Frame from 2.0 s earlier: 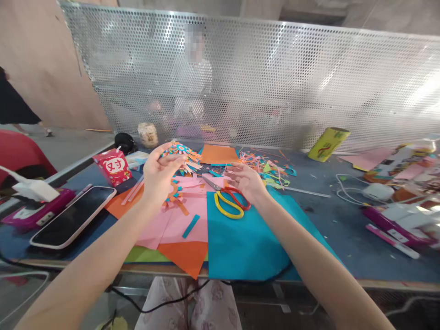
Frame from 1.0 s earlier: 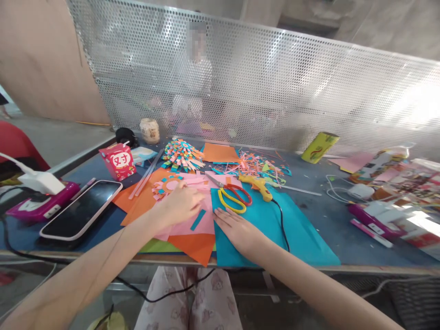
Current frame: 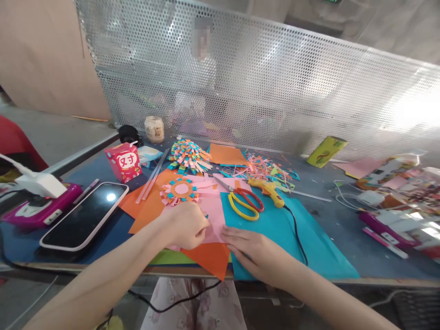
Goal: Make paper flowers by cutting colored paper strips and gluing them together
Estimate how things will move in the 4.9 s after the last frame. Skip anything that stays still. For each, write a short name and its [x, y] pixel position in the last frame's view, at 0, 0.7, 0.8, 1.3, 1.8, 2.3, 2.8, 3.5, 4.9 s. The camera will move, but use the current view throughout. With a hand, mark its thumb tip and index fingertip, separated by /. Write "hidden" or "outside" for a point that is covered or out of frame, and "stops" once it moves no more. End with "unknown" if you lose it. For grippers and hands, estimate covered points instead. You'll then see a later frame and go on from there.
left hand: [202, 229]/[201, 232] [199, 227]/[200, 233] [198, 227]/[202, 233] [195, 223]/[195, 230] stops
right hand: [230, 242]/[215, 232] [240, 256]/[227, 232] [253, 253]/[236, 257] [227, 224]/[217, 216] [228, 225]/[216, 215] [218, 230]/[210, 215] [225, 221]/[215, 216] [216, 213]/[209, 210] [264, 226]/[262, 228]

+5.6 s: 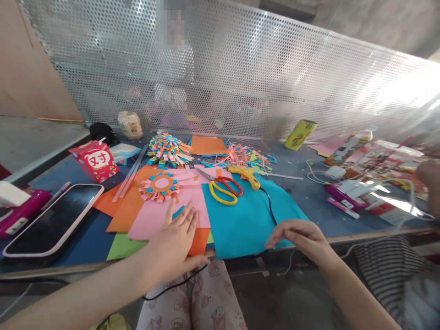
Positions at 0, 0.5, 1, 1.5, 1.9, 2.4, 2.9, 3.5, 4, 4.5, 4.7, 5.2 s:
paper rosette with pink ribbon tails: [161, 183] [161, 183] [161, 183] [161, 183] [166, 179] [173, 172] [199, 168] [200, 184] [198, 182] [202, 185] [202, 185] [205, 179]
left hand: [210, 262]/[203, 222] [260, 244]/[250, 232] [291, 323]/[284, 319] [222, 222]/[238, 212] unknown
right hand: [282, 234]/[273, 245] [268, 226]/[251, 218] [284, 184]/[268, 177] [228, 194]/[222, 183] [196, 190]/[191, 187] [191, 182]/[194, 162] [206, 173]/[209, 168] [206, 184]/[207, 178] [205, 183]/[207, 177] [205, 177]/[209, 179] [205, 179]/[206, 177] [208, 175]/[210, 175]

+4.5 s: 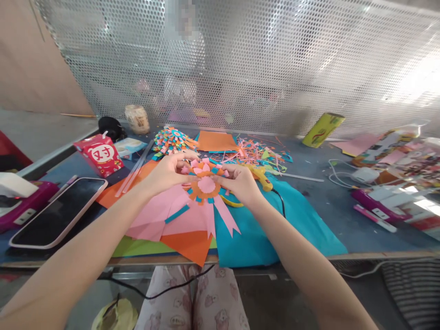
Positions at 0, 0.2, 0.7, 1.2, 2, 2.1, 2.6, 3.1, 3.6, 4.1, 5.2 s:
paper rosette with pink ribbon tails: [206, 184] [207, 185] [210, 179] [209, 182] [211, 181] [210, 180] [219, 172] [215, 175] [212, 170] [217, 168] [207, 184]
left hand: [202, 180]/[201, 162] [203, 179]/[201, 163] [203, 183]/[200, 163] [201, 185]/[199, 166] [202, 188]/[200, 173] [202, 187]/[200, 171] [194, 170]/[193, 159] [203, 180]/[197, 165] [198, 175]/[192, 161] [173, 233]/[174, 197] [91, 271]/[118, 255]
right hand: [209, 176]/[214, 178] [209, 177]/[211, 175] [212, 173]/[216, 173] [209, 183]/[214, 179] [209, 183]/[213, 176] [210, 182]/[213, 176] [221, 171]/[227, 169] [216, 177]/[220, 171] [219, 179]/[219, 169] [222, 174]/[225, 168] [212, 185]/[211, 177]

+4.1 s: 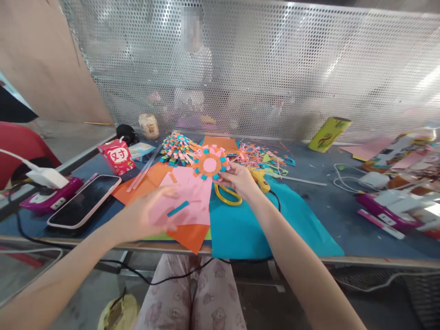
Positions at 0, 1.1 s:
paper rosette with pink ribbon tails: [210, 165] [199, 178]
left hand: [173, 223]/[176, 192] [107, 245]/[128, 231]
right hand: [218, 173]/[222, 168] [209, 183]/[209, 176]

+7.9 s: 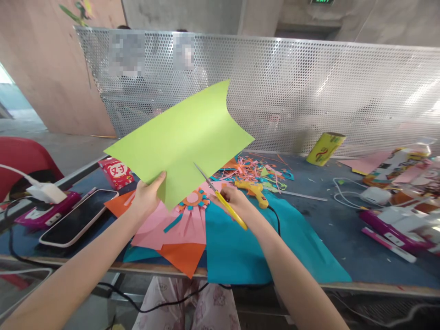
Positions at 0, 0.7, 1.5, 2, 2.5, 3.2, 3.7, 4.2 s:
scissors with yellow and red handles: [220, 197] [220, 195] [220, 194] [221, 195] [221, 193] [223, 194] [223, 193] [233, 184]
large light green paper sheet: [180, 142] [180, 155] [179, 168] [180, 176] [180, 179] [182, 193] [184, 209] [162, 241]
small light green paper piece: hidden hidden hidden hidden hidden hidden [219, 159] [198, 180]
right hand: [207, 196]/[223, 202] [205, 195]/[219, 201] [204, 192]/[216, 198] [203, 192]/[215, 198] [204, 191]/[217, 199] [208, 189]/[218, 199] [208, 188]/[217, 200] [222, 177]/[223, 190]

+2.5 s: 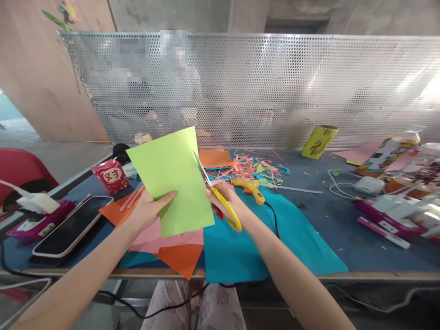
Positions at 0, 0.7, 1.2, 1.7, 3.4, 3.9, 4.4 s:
scissors with yellow and red handles: [216, 192] [217, 193] [217, 193] [226, 182] [262, 170] [238, 175] [212, 198]
large light green paper sheet: [175, 181] [177, 195] [180, 211] [159, 244] [159, 244] [163, 241] [189, 234]
small light green paper piece: hidden hidden [214, 159] [194, 181] [215, 158] stops
left hand: [176, 193]/[172, 180] [180, 204]/[180, 194] [181, 218]/[180, 209] [151, 204]/[140, 175] [206, 147]/[204, 142] [139, 283]/[163, 245] [176, 289]/[193, 256]
right hand: [198, 191]/[212, 198] [201, 189]/[213, 198] [201, 188]/[212, 200] [215, 176]/[218, 189] [258, 160]/[254, 173] [225, 171]/[228, 183] [201, 216]/[206, 204]

